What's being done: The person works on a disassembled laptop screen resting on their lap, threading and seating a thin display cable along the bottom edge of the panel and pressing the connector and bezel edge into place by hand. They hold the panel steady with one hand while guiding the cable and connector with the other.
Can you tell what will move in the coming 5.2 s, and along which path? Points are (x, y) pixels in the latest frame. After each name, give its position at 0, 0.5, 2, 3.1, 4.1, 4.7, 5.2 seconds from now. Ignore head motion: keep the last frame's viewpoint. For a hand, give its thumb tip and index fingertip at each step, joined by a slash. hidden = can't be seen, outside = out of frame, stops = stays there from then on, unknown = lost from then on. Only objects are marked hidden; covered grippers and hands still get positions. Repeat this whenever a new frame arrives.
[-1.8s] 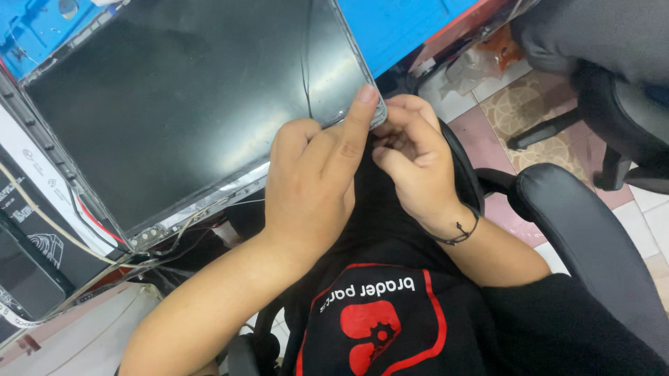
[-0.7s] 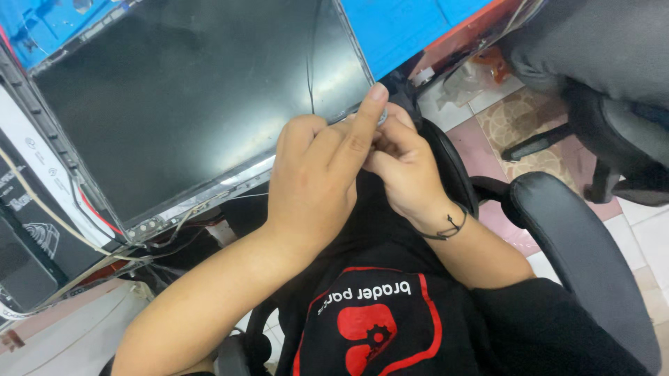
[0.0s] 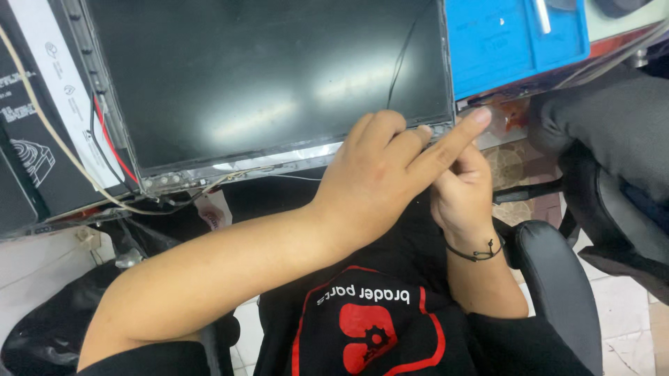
laptop screen panel: (274, 57) (277, 63) (259, 68) (251, 62) stops
thin black cable: (394, 81) (394, 83) (389, 77) (382, 74) (390, 71) (384, 71) (378, 71)
left hand: (425, 158)/(481, 124) (421, 157)/(478, 129) (393, 169)/(462, 122) (389, 166)/(448, 128) (407, 168)/(463, 123) (393, 173)/(453, 129) (386, 166)/(440, 129)
right hand: (423, 157)/(425, 145) (424, 154)/(427, 143) (408, 141)/(395, 145) (401, 138)/(383, 141) (419, 140)/(393, 132) (407, 140)/(386, 135) (400, 134)/(381, 136)

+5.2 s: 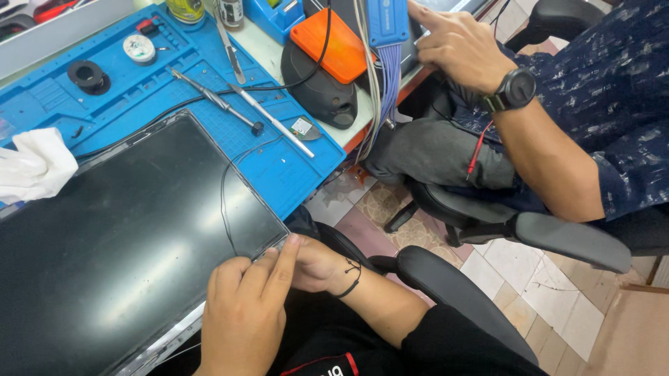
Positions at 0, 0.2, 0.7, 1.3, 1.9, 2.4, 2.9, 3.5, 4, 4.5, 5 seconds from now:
laptop screen panel: (104, 266) (105, 267) (106, 270) (86, 278) (86, 278) (86, 278) (109, 254) (114, 252) (115, 254) (116, 254) (107, 257)
thin black cable: (224, 221) (224, 222) (228, 224) (231, 242) (231, 242) (231, 242) (235, 233) (236, 225) stops
left hand: (272, 283)/(293, 239) (272, 282)/(294, 236) (278, 286)/(300, 236) (294, 320)/(306, 278) outside/(290, 355) (261, 362)/(269, 323) (270, 280)/(286, 232) (274, 280)/(304, 233) (273, 282)/(309, 235) (273, 282)/(305, 234) (280, 285)/(304, 236)
right hand: (276, 246)/(261, 255) (275, 242)/(256, 256) (284, 247)/(269, 254) (299, 138)/(297, 127) unknown

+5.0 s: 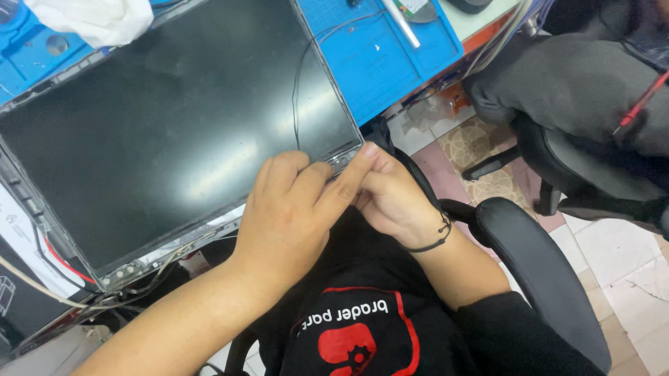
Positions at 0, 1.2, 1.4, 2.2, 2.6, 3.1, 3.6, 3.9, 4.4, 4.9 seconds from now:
right hand: (347, 169)/(339, 156) (341, 176)/(318, 151) (342, 178)/(322, 153) (347, 167)/(335, 158) (351, 165)/(339, 156) (349, 162)/(333, 156) (349, 175)/(329, 153) (346, 177)/(326, 152) (340, 170)/(328, 143) (333, 173)/(326, 138)

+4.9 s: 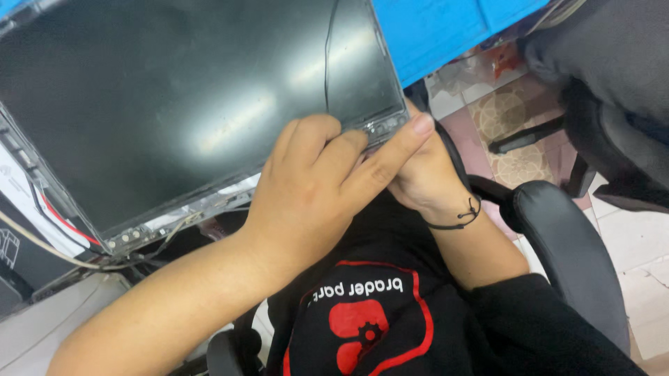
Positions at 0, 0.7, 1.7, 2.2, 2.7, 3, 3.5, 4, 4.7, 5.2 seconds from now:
laptop screen panel: (197, 78) (185, 78) (185, 71) (186, 69) (190, 69) (191, 73) (196, 76) (200, 73) (199, 67) (203, 64)
thin black cable: (326, 81) (325, 77) (324, 57) (325, 58) (327, 58) (327, 58) (326, 63) stops
left hand: (363, 170)/(422, 127) (364, 167)/(418, 120) (349, 166)/(347, 138) (357, 158)/(353, 132) (358, 160)/(355, 138) (356, 161)/(355, 141) (355, 161)/(354, 143) (355, 166)/(357, 140) (355, 163)/(356, 137) (356, 164)/(363, 136)
right hand: (361, 146)/(357, 104) (369, 141)/(357, 117) (378, 148)/(368, 121) (379, 148)/(368, 123) (376, 146)/(367, 116) (377, 146)/(366, 116) (374, 137)/(360, 117) (369, 129)/(354, 130) (373, 134)/(356, 117) (379, 159)/(368, 106)

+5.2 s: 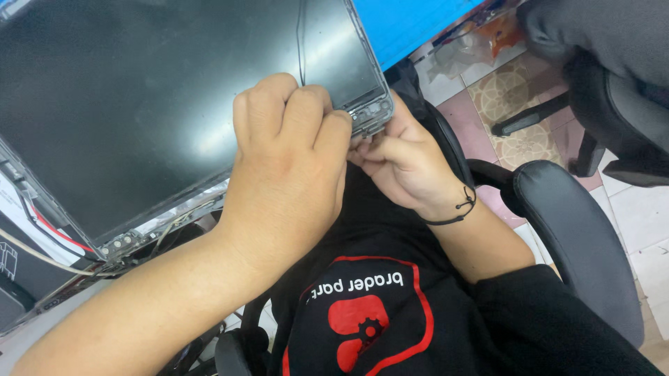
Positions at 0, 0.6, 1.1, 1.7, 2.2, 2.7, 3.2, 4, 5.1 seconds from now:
laptop screen panel: (176, 61) (175, 61) (176, 65) (172, 70) (176, 81) (172, 84) (169, 84) (162, 86) (170, 86)
thin black cable: (301, 54) (302, 57) (304, 67) (305, 70) stops
right hand: (370, 148)/(355, 93) (371, 151)/(352, 105) (366, 154)/(351, 99) (349, 161)/(359, 114) (366, 122)/(394, 81) (364, 137)/(360, 89) (375, 125)/(359, 82) (378, 125)/(381, 60) (363, 121)/(376, 53)

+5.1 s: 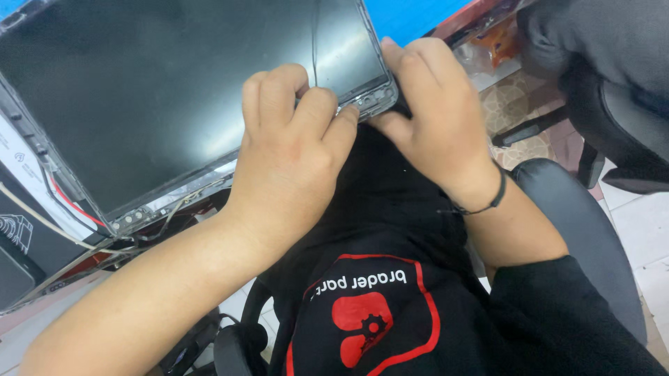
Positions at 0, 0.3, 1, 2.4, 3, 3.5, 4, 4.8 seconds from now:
laptop screen panel: (190, 61) (186, 61) (175, 59) (187, 68) (198, 82) (213, 86) (203, 86) (208, 75)
thin black cable: (315, 54) (313, 53) (306, 45) (326, 77) (340, 59) (354, 59) (348, 70) (356, 67)
silver screwdriver with black cap: hidden hidden hidden hidden outside outside outside (349, 82)
left hand: (340, 137)/(349, 107) (340, 135)/(344, 109) (337, 120)/(370, 48) (364, 167)/(349, 148) (365, 137)/(375, 120) (373, 133)/(391, 135) (371, 135)/(386, 140) (373, 128)/(393, 138)
right hand: (367, 107)/(380, 37) (363, 117)/(386, 42) (356, 130)/(386, 51) (399, 120)/(395, 71) (444, 34)/outside outside outside (406, 74)/(414, 72)

